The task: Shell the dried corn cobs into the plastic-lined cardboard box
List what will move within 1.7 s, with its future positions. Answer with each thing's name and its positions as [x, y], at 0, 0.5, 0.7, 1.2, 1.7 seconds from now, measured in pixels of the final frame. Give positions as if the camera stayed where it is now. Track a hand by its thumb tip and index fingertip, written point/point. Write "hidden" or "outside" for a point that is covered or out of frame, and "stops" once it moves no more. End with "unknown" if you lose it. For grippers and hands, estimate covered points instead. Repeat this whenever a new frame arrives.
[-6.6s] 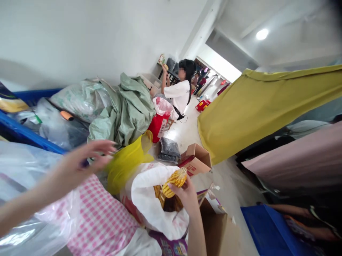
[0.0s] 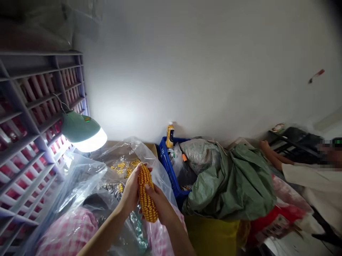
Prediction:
dried yellow corn cob: [147, 193] [140, 161] [138, 160] [137, 159] [146, 154]
left hand: [140, 166]/[146, 166] [142, 149]/[143, 152] [139, 147]/[138, 148] [107, 147]/[113, 147] [136, 148]/[135, 149]
right hand: [148, 183]/[141, 185] [145, 156]/[136, 159] [143, 153]/[137, 159] [143, 149]/[139, 157] [153, 148]/[148, 153]

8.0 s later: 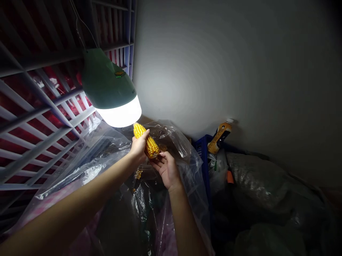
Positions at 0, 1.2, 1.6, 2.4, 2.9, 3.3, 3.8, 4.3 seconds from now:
left hand: [150, 130]/[144, 131] [152, 130]/[147, 132] [151, 131]/[147, 133] [156, 132]/[147, 133] [154, 131]/[147, 132] [156, 132]/[147, 134] [155, 131]/[148, 133] [157, 134]/[150, 135]

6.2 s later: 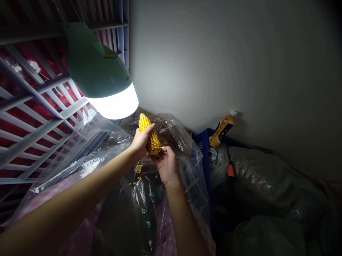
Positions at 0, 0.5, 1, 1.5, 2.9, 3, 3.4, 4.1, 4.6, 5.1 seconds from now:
right hand: [162, 149]/[159, 146] [159, 153]/[158, 146] [158, 150]/[156, 149] [160, 147]/[158, 146] [155, 151]/[152, 146] [156, 150]/[153, 146] [152, 150]/[150, 146] [154, 152]/[154, 147] [156, 153]/[155, 149] [167, 154]/[161, 147]

